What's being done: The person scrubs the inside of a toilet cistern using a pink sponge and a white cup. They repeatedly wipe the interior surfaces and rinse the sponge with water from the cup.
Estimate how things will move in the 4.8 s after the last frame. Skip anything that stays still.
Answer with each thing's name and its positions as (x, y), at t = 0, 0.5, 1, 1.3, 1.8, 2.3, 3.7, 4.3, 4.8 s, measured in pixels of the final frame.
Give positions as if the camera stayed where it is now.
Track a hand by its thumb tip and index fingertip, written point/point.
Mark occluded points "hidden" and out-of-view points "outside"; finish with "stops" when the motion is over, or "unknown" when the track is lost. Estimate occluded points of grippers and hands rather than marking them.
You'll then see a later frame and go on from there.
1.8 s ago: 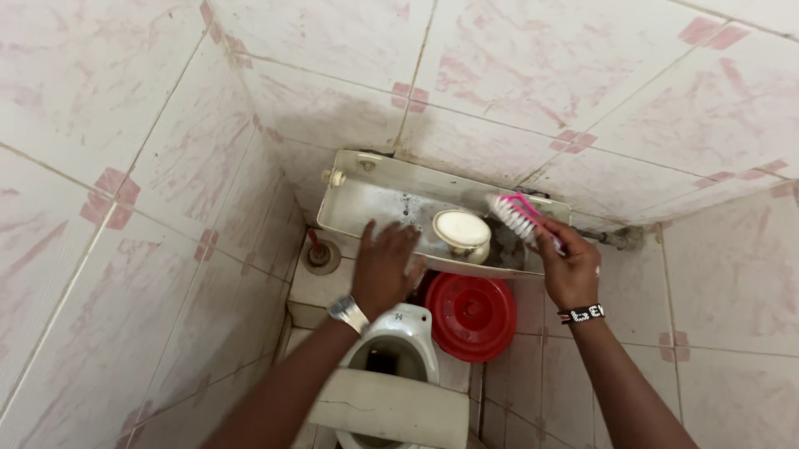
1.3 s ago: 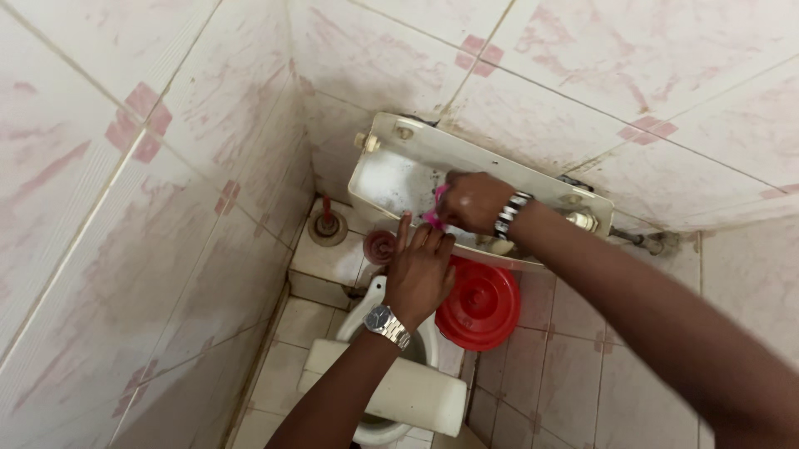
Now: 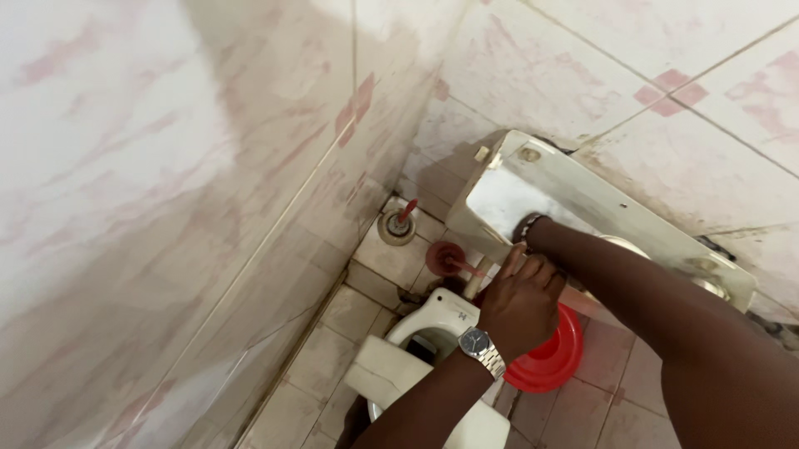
left hand: (548, 300)/(556, 281) (551, 305)/(560, 282) (553, 309)/(560, 283) (557, 308)/(564, 280) (555, 302)/(560, 275) (566, 312)/(566, 282) (546, 255)/(516, 237) (545, 240)/(520, 227) (522, 241)/(502, 235)
right hand: (521, 241)/(511, 236) (581, 240)/(568, 237) (560, 240)/(548, 241) (557, 241)/(546, 243) (566, 244)/(554, 246) (526, 227)/(516, 228) (557, 237)/(552, 234) (551, 231)/(550, 231) (576, 232)/(569, 222)

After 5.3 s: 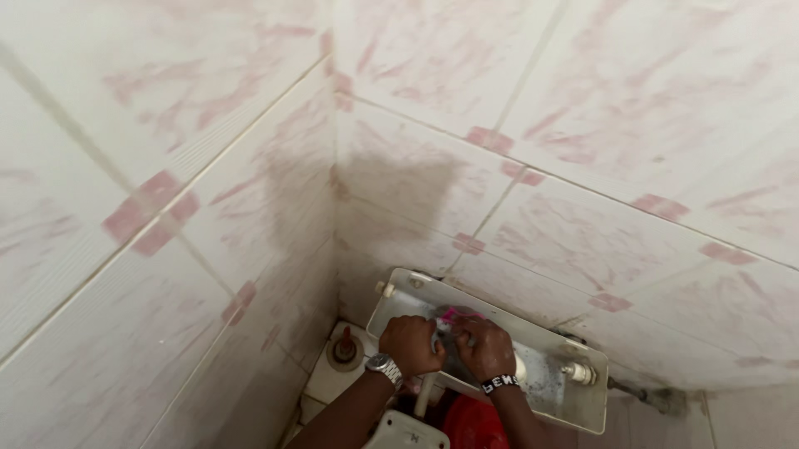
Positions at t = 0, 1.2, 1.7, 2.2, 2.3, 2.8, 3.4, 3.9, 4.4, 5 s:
pink scrub brush with white bristles: (456, 318) (456, 318) (460, 315) (458, 318) (465, 310) (584, 389) (533, 398) (523, 398) (520, 400) (513, 406)
left hand: (437, 346)/(424, 341) (438, 348)/(426, 341) (441, 345)/(429, 337) (437, 349)/(426, 340) (434, 350)/(426, 340) (477, 425)/(484, 400) (487, 448)/(488, 405) outside/(488, 406) outside/(490, 409) (479, 401)/(471, 384)
right hand: (464, 333)/(457, 329) (467, 333)/(459, 327) (470, 331)/(463, 325) (471, 332)/(464, 326) (484, 326)/(477, 313) (578, 411)/(593, 379) (521, 406)/(526, 386) (516, 404)/(537, 383) (529, 409)/(534, 395) (520, 415)/(522, 401)

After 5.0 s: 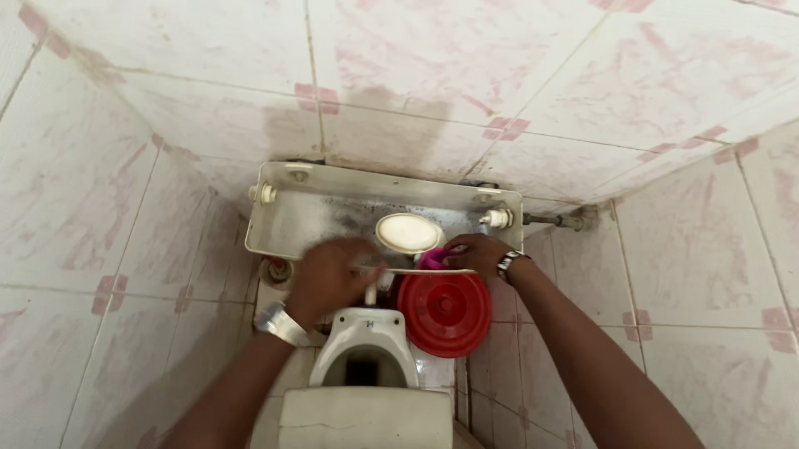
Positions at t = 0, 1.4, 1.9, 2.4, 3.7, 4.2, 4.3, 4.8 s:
pink scrub brush with white bristles: (439, 258) (438, 237) (440, 225) (430, 228) (437, 226) (438, 218) (443, 210) (414, 211)
left hand: (383, 268)/(374, 256) (327, 219)/(313, 229) (324, 221)/(310, 231) (327, 221)/(311, 232) (333, 223)/(315, 232) (335, 225)/(314, 234) stops
right hand: (445, 263)/(449, 251) (444, 248)/(452, 243) (440, 234)/(450, 235) (434, 245)/(439, 239) (432, 219)/(445, 232) (438, 227)/(432, 223) (443, 226)/(442, 224) (418, 222)/(412, 217)

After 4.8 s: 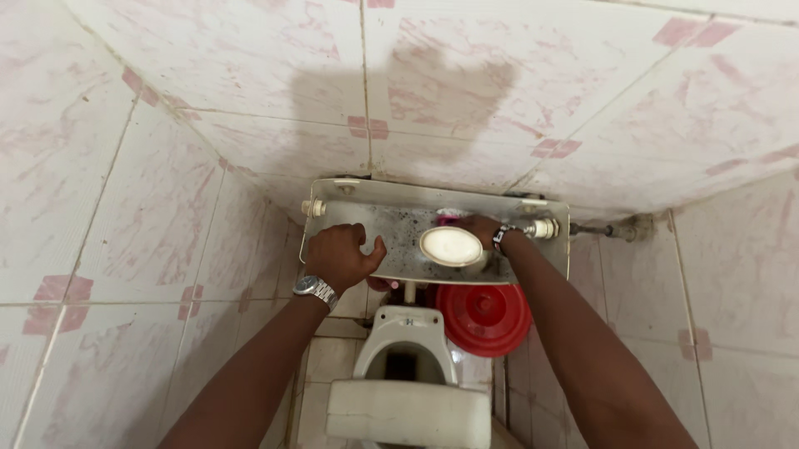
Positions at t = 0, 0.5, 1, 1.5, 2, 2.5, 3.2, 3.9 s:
pink scrub brush with white bristles: (451, 221) (474, 227) (476, 223) (467, 226) (396, 210) (406, 205) (417, 199) hidden
left hand: (380, 243)/(358, 248) (383, 242)/(361, 246) (386, 243)/(362, 246) (385, 242)/(361, 247) (382, 238)/(359, 243) (369, 230)/(358, 237) stops
right hand: (454, 232)/(449, 227) (469, 231)/(473, 232) (476, 229)/(477, 228) (471, 228)/(475, 229) (402, 222)/(404, 219) (377, 234)/(378, 231) (420, 197)/(422, 194) (385, 228)/(388, 228)

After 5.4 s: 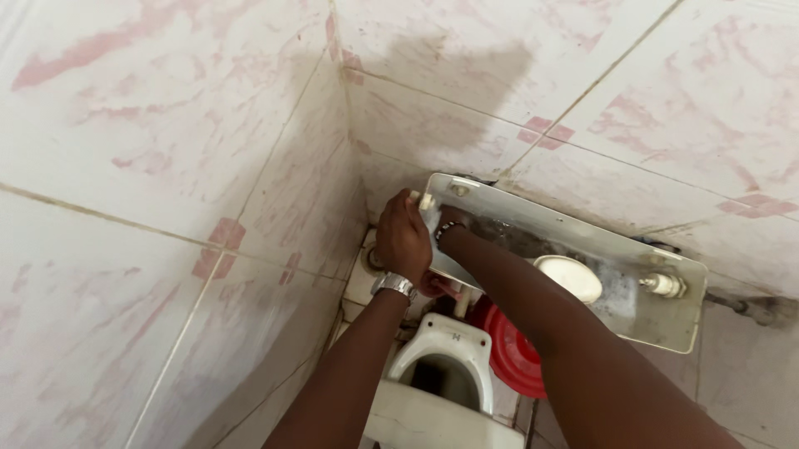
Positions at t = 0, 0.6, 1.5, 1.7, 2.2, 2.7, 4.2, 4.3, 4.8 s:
pink scrub brush with white bristles: hidden (448, 266) (433, 250) (422, 242) (424, 227) (450, 223) (509, 280) (560, 279) (603, 262)
left hand: (411, 202)/(410, 193) (397, 204)/(406, 193) (393, 203)/(408, 196) (394, 206)/(411, 198) (395, 204)/(410, 197) (399, 204)/(412, 198) (450, 235)/(458, 202) (488, 257)/(489, 229) (502, 281)/(473, 273)
right hand: (423, 229)/(429, 229) (419, 251)/(425, 251) (422, 232)/(423, 244) (418, 216)/(412, 230) (431, 212)/(430, 218) (445, 235)/(449, 219) (504, 290)/(492, 285) (548, 295)/(537, 287) (588, 266)/(576, 266)

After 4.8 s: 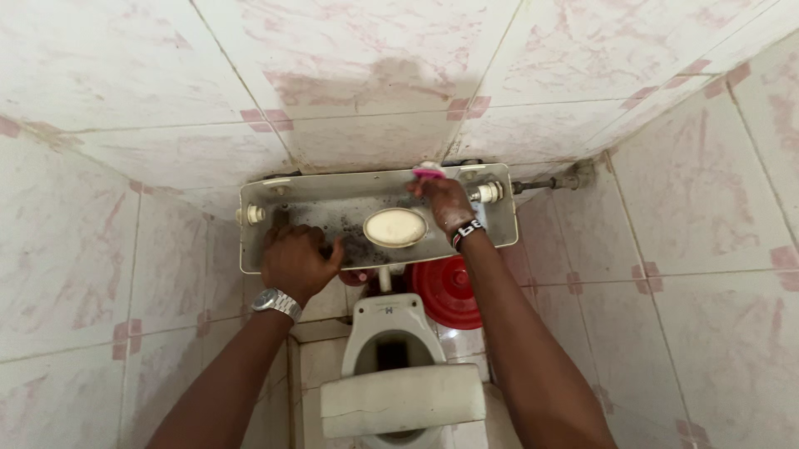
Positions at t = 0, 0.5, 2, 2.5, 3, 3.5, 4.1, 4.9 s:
pink scrub brush with white bristles: (428, 175) (370, 184) (341, 228) (339, 238) (337, 248) hidden hidden hidden
left hand: (338, 240)/(317, 246) (331, 242)/(314, 244) (325, 246)/(313, 257) (323, 251)/(313, 261) (286, 232)/(285, 239) (272, 227)/(271, 217) (273, 230)/(274, 219) (275, 226)/(272, 210)
right hand: (423, 183)/(416, 189) (372, 200)/(377, 209) (353, 196)/(354, 192) (320, 253)/(319, 240) (336, 258)/(331, 245) (328, 259)/(324, 246) (327, 256)/(322, 241) (307, 254)/(301, 239)

